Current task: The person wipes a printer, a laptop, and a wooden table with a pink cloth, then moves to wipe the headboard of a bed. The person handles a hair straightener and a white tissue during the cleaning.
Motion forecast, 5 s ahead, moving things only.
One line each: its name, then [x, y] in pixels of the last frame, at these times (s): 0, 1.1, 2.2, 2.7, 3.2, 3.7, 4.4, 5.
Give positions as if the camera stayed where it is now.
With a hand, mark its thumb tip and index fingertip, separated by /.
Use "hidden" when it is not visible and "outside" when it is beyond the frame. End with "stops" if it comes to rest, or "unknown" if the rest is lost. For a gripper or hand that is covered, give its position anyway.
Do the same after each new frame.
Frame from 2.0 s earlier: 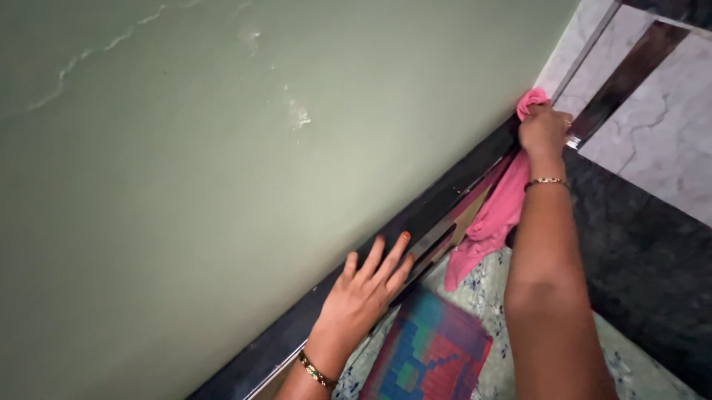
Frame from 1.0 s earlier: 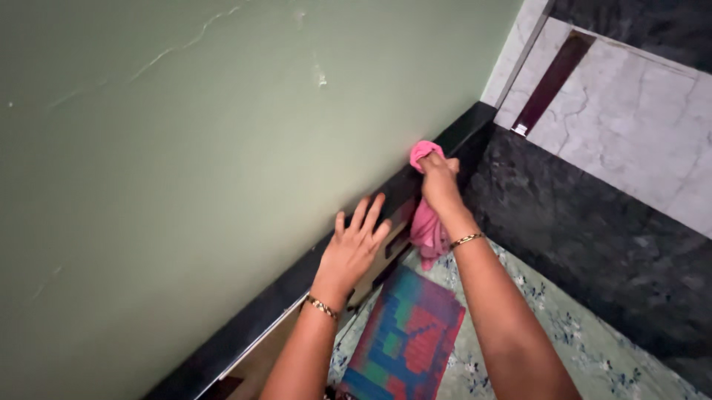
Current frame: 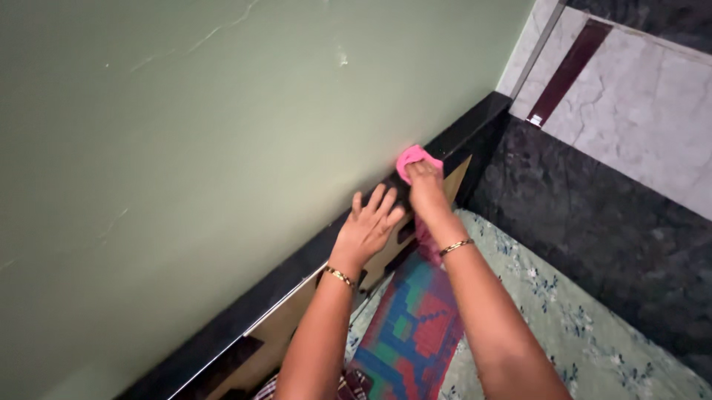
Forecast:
pink cloth: [414, 159] [348, 254] outside outside outside outside outside outside
left hand: [393, 220]/[398, 208] [271, 325]/[244, 309] outside outside outside outside outside outside
right hand: [413, 175]/[407, 165] [321, 263]/[309, 251] outside outside outside outside outside outside

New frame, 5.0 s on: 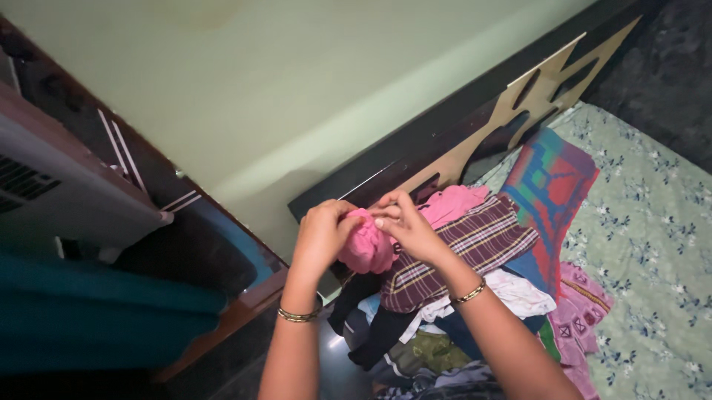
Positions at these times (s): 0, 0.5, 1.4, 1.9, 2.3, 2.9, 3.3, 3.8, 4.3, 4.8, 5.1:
pink cloth: [373, 242] [370, 232] [403, 196] [423, 178] [443, 159] [360, 247] [430, 176] [462, 165] [476, 144] [522, 96] [507, 129]
left hand: [361, 217]/[357, 209] [320, 210]/[314, 204] [404, 143]/[402, 142] [427, 147]/[430, 128] [422, 140]/[427, 119] [425, 126]/[423, 116] [426, 126]/[424, 118] [491, 110]/[481, 109] [517, 74]/[532, 52] [526, 69]/[537, 53] [529, 72]/[537, 55]
right hand: [378, 223]/[378, 206] [402, 229]/[397, 218] [403, 208]/[414, 174] [444, 158]/[472, 131] [413, 155]/[438, 139] [347, 216]/[373, 197] [454, 141]/[481, 124] [490, 119]/[513, 99] [496, 127]/[507, 105] [535, 75]/[559, 55] [503, 121]/[522, 108]

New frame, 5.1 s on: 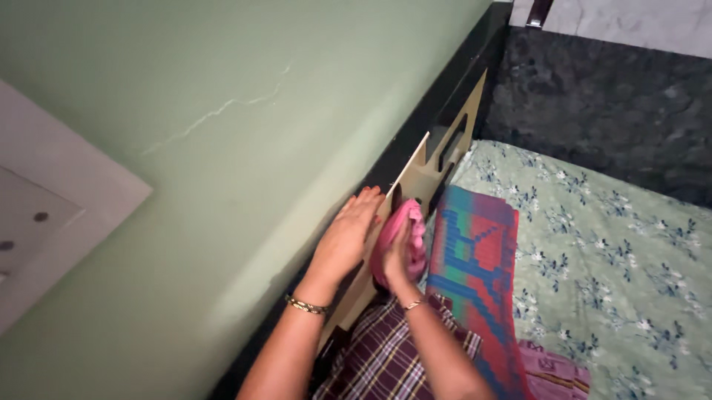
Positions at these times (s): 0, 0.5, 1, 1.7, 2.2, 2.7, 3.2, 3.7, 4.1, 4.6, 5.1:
pink cloth: [400, 236] [429, 192] [389, 286] [390, 252] [425, 198] [399, 252] [395, 258] [412, 236] [413, 255] [383, 260] [362, 335]
right hand: [393, 228]/[407, 208] [412, 188]/[423, 166] [373, 307]/[374, 277] [397, 245]/[405, 225] [405, 201]/[417, 178] [392, 264]/[392, 246] [394, 260]/[401, 242] [425, 209]/[426, 198] [406, 254]/[411, 241] [368, 281]/[385, 253] [343, 331]/[347, 310]

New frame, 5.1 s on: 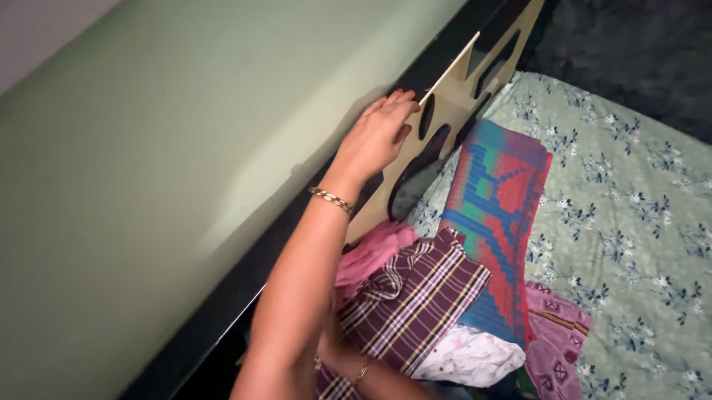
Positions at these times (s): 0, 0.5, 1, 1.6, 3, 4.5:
pink cloth: [369, 256] [356, 243] [352, 257] [338, 272] [505, 54] [533, 14]
left hand: [406, 130]/[414, 108] [309, 238]/[326, 194] [305, 242]/[322, 200] [296, 238]/[322, 197] [471, 46]/[484, 7] outside
right hand: [351, 250]/[356, 230] [336, 272]/[343, 250] [337, 269]/[338, 254] [324, 288]/[326, 266] [499, 22]/outside outside

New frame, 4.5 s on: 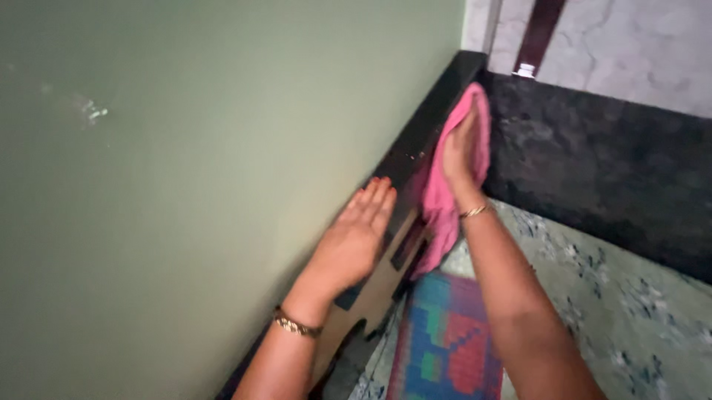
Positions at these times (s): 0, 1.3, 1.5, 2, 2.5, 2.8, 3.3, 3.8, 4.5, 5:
pink cloth: [447, 183] [419, 252] [396, 312] [456, 200] [430, 262] [431, 261] [460, 199] [460, 225] [454, 250] [443, 228]
left hand: [370, 230]/[386, 189] [380, 228]/[387, 183] [375, 224]/[390, 181] [377, 222]/[389, 182] [376, 221]/[390, 181] [376, 221]/[390, 178] [376, 220]/[388, 180] [383, 218]/[391, 178] [378, 222]/[391, 177] [376, 214]/[390, 175]
right hand: [458, 125]/[475, 96] [399, 264]/[399, 246] [372, 292]/[383, 268] [443, 164]/[459, 151] [395, 281]/[414, 261] [418, 256]/[430, 239] [449, 176]/[454, 154] [441, 229]/[436, 216] [427, 257]/[426, 253] [451, 201]/[450, 185]

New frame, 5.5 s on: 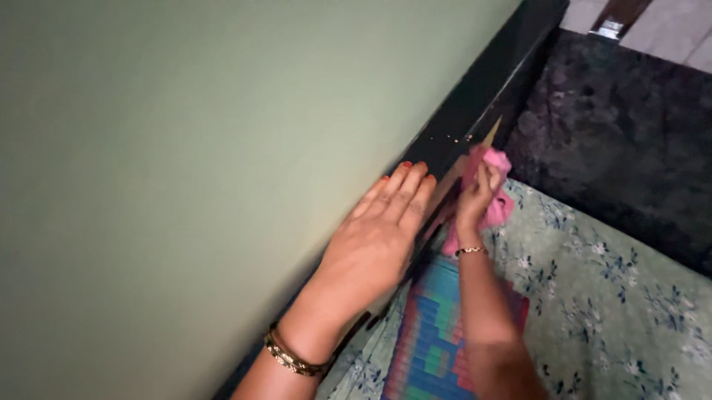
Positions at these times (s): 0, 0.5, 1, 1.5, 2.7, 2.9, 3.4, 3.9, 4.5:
pink cloth: [487, 198] [480, 199] [506, 134] [482, 196] [486, 168] [526, 119] [505, 126] [405, 286] [335, 363]
left hand: [402, 224]/[424, 174] [401, 221]/[429, 168] [400, 223]/[425, 168] [393, 227]/[426, 170] [396, 223]/[420, 162] [394, 222]/[420, 164] [395, 218]/[421, 154] [410, 211]/[427, 168] outside
right hand: [477, 180]/[480, 161] [480, 192]/[486, 178] [563, 54]/[572, 37] [486, 180]/[492, 168] [507, 48]/[499, 35] outside [497, 49]/[496, 31] [350, 277]/[357, 260] [254, 386]/[257, 349]

